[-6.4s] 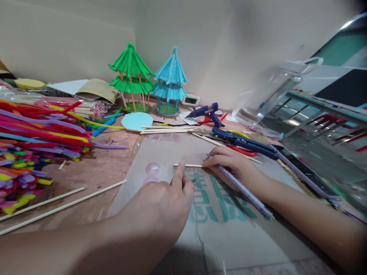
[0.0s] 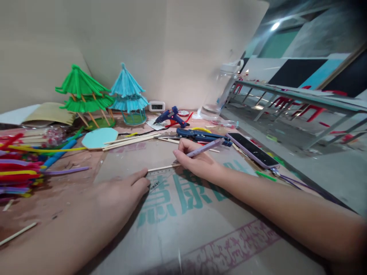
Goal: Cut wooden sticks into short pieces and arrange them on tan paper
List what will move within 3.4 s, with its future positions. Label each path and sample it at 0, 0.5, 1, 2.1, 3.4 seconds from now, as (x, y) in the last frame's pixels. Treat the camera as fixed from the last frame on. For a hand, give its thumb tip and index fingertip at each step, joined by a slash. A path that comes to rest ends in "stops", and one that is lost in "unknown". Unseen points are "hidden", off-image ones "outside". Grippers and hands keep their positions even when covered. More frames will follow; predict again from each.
purple pen: (202, 150) (218, 149) (209, 152) (194, 173) (187, 178)
thin wooden stick: hidden hidden (172, 141) (164, 163) (155, 168)
right hand: (172, 152)/(182, 157) (185, 139)/(190, 149) (181, 141)/(178, 145) (172, 161)/(173, 163) (165, 168)/(160, 170)

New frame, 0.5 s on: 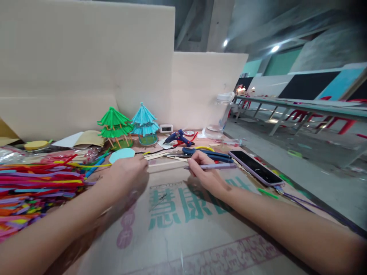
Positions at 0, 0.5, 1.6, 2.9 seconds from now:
purple pen: (213, 167) (208, 169) (197, 188) (190, 191)
thin wooden stick: hidden (177, 159) (172, 178) (164, 182)
right hand: (187, 158)/(192, 166) (184, 159)/(182, 162) (178, 176)/(179, 179) (171, 183)/(168, 184)

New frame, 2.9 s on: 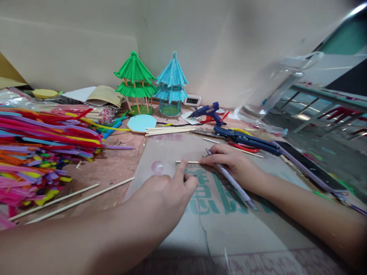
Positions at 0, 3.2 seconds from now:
purple pen: (231, 180) (251, 162)
right hand: (205, 164)/(198, 165) (214, 159)/(225, 162)

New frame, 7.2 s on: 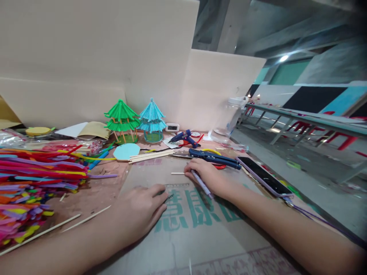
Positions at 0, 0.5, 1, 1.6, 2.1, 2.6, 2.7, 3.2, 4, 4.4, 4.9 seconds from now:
purple pen: (201, 183) (202, 193) (198, 195) stops
thin wooden stick: (181, 173) (174, 184) (170, 183) stops
left hand: (162, 204)/(168, 198) (153, 208)/(169, 199) (147, 213)/(169, 200) (162, 213)/(167, 210) (167, 212)/(172, 193) (167, 212)/(171, 192) (166, 212)/(171, 193) (162, 214)/(171, 195) (167, 214)/(171, 195) (167, 214)/(171, 196) (163, 214)/(171, 195)
right hand: (185, 173)/(185, 175) (180, 182)/(178, 184) (178, 183)/(172, 184) (177, 184)/(172, 184) (179, 184)/(172, 185) stops

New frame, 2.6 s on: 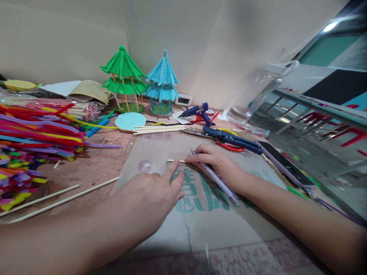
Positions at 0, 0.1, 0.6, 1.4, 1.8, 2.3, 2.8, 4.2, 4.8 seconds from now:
purple pen: (215, 177) (215, 177) (215, 177) (216, 178) (216, 179) (215, 178) (215, 178) (240, 164) (237, 153)
thin wooden stick: (182, 161) (182, 161) (182, 161) (182, 161) (182, 161) (181, 161) (182, 161) (190, 162) (193, 162)
left hand: (179, 191)/(183, 171) (178, 191)/(183, 172) (171, 192)/(182, 173) (177, 193)/(181, 174) (177, 193)/(181, 174) (173, 192)/(182, 174) (173, 192)/(181, 175) (173, 187)/(179, 176) (181, 187)/(180, 173)
right hand: (192, 164)/(183, 165) (192, 164)/(183, 164) (192, 164)/(183, 164) (192, 164)/(183, 165) (191, 164)/(183, 166) (191, 163)/(182, 165) (191, 164)/(182, 165) (206, 151)/(201, 151) (206, 151)/(216, 158)

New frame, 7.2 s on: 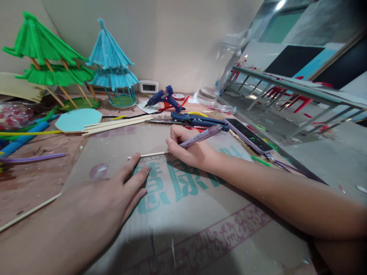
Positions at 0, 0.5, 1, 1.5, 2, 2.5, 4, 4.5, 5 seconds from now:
purple pen: (197, 138) (198, 137) (198, 136) (199, 137) (198, 136) (201, 126) (165, 123) (165, 123) hidden
thin wooden stick: (155, 154) (155, 155) (154, 154) (155, 154) (155, 154) (158, 154) (171, 146) (79, 2) (188, 130)
dark blue cutting pliers: (198, 121) (198, 121) (198, 121) (198, 121) (198, 121) (198, 121) (194, 118) (193, 89) (232, 79)
left hand: (135, 186)/(146, 170) (136, 187)/(146, 170) (137, 186)/(146, 170) (140, 187)/(146, 169) (141, 188)/(146, 169) (141, 186)/(147, 170) (139, 152)/(139, 159) (96, 99)/(99, 97) (168, 160)/(161, 135)
right hand: (166, 141)/(178, 146) (167, 141)/(179, 146) (167, 139)/(179, 144) (167, 138)/(179, 144) (167, 139)/(179, 145) (168, 130)/(178, 137) (204, 127)/(198, 120) (196, 112)/(190, 101) (198, 73)/(181, 97)

